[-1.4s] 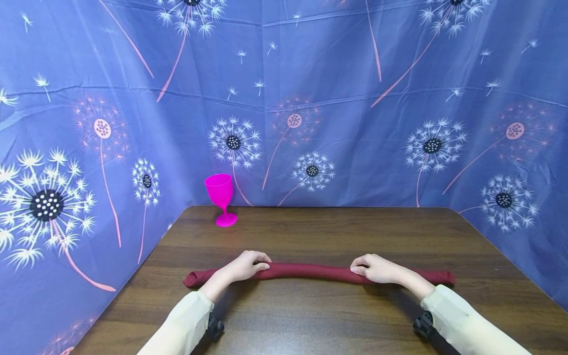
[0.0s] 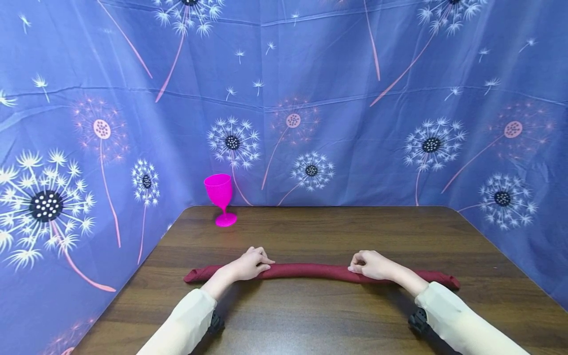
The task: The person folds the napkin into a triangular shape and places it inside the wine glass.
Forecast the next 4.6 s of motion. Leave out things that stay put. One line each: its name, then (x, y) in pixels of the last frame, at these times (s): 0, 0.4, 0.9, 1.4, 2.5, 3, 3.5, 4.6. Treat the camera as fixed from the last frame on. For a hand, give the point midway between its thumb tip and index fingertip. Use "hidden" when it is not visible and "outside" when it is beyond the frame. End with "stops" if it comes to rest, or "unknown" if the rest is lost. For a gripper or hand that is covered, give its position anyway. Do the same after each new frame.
dark red cloth napkin: (311, 270) (311, 271) (310, 271) (307, 271) (305, 262) (304, 243) (303, 247) (309, 220)
left hand: (277, 269) (280, 268) (288, 273) (287, 276) (286, 267) (281, 252) (278, 242) (280, 236)
right hand: (357, 273) (349, 269) (336, 271) (328, 271) (322, 262) (320, 240) (322, 257) (326, 226)

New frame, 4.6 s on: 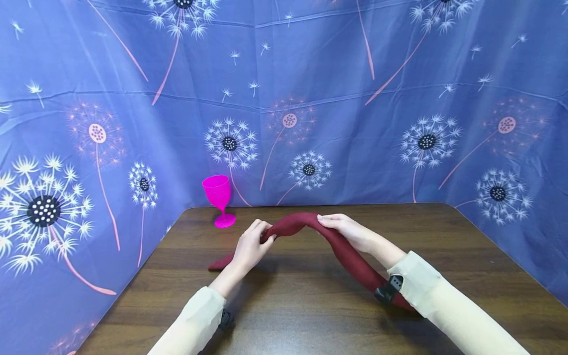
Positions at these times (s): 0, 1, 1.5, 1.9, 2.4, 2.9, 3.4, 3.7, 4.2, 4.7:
dark red cloth napkin: (306, 219) (312, 187) (315, 183) (320, 202) (322, 212) (324, 213) (324, 213) (315, 218) stops
left hand: (278, 235) (294, 213) (305, 216) (310, 220) (312, 218) (310, 211) (306, 207) (305, 208) (309, 208) (311, 206)
right hand: (323, 224) (325, 192) (326, 187) (328, 184) (327, 176) (326, 170) (322, 175) (321, 172) stops

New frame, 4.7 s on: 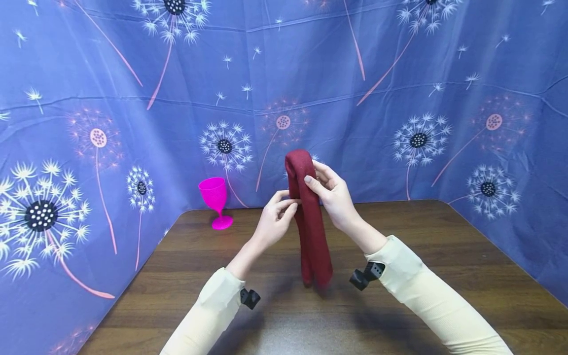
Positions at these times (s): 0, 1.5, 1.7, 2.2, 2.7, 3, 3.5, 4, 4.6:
dark red cloth napkin: (310, 217) (304, 222) (305, 224) (306, 226) (307, 226) (307, 229) (308, 229) (310, 227) (313, 225)
left hand: (304, 205) (312, 215) (313, 214) (316, 216) (315, 218) (314, 219) (316, 219) (318, 218) (317, 214)
right hand: (312, 169) (317, 169) (323, 174) (319, 175) (324, 173) (323, 172) (318, 178) (318, 177) (324, 166)

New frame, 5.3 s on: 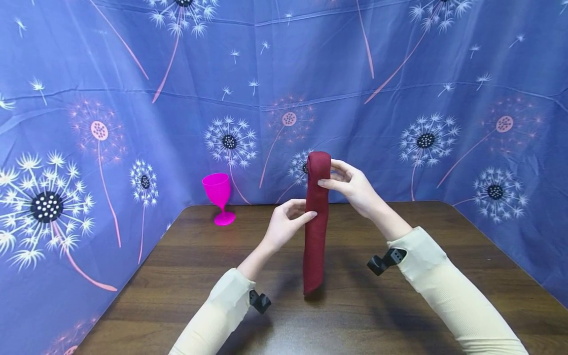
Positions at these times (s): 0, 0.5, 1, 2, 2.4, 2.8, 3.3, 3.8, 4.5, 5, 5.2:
dark red cloth napkin: (317, 224) (312, 216) (316, 218) (325, 212) (331, 213) (336, 212) (340, 211) (347, 209) (352, 207) stops
left hand: (319, 209) (315, 204) (316, 207) (261, 195) (237, 196) (223, 195) (211, 194) (216, 195) (221, 192) (226, 195) (226, 196)
right hand: (325, 172) (319, 190) (320, 192) (329, 188) (337, 189) (344, 189) (348, 190) (353, 188) (359, 184) stops

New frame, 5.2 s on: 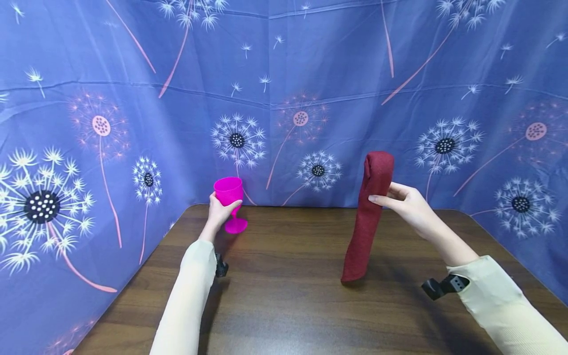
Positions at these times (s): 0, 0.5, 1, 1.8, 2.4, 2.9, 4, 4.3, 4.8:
dark red cloth napkin: (368, 217) (367, 217) (367, 216) (369, 216) (374, 218) (377, 218) (378, 214) (382, 210) (387, 209)
pink plastic wine glass: (231, 199) (232, 204) (232, 206) (252, 214) (268, 223) (276, 230) (298, 237) (301, 237) (305, 239)
left hand: (232, 197) (232, 201) (234, 202) (253, 210) (270, 219) (279, 225) (301, 234) (304, 235) (309, 236)
right hand: (377, 193) (377, 192) (376, 192) (379, 194) (384, 196) (387, 195) (391, 190) (391, 185) (388, 187)

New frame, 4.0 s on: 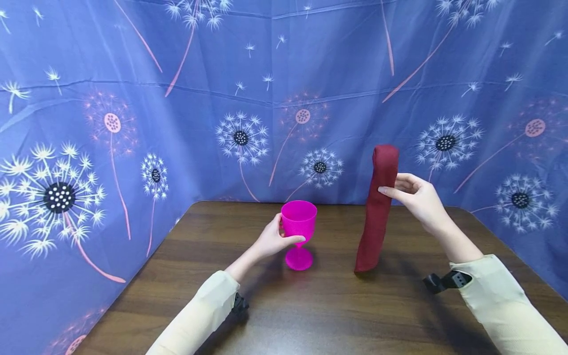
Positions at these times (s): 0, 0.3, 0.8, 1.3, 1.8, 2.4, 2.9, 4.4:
dark red cloth napkin: (377, 208) (380, 205) (386, 203) (381, 203) (368, 193) (354, 197) (344, 201) (344, 205)
pink plastic wine glass: (299, 230) (302, 230) (306, 231) (314, 233) (321, 235) (324, 237) stops
left hand: (302, 228) (306, 229) (310, 230) (318, 231) (324, 234) (327, 235) stops
right hand: (389, 185) (390, 180) (386, 182) (381, 184) (373, 188) (360, 194) (351, 198) (346, 207)

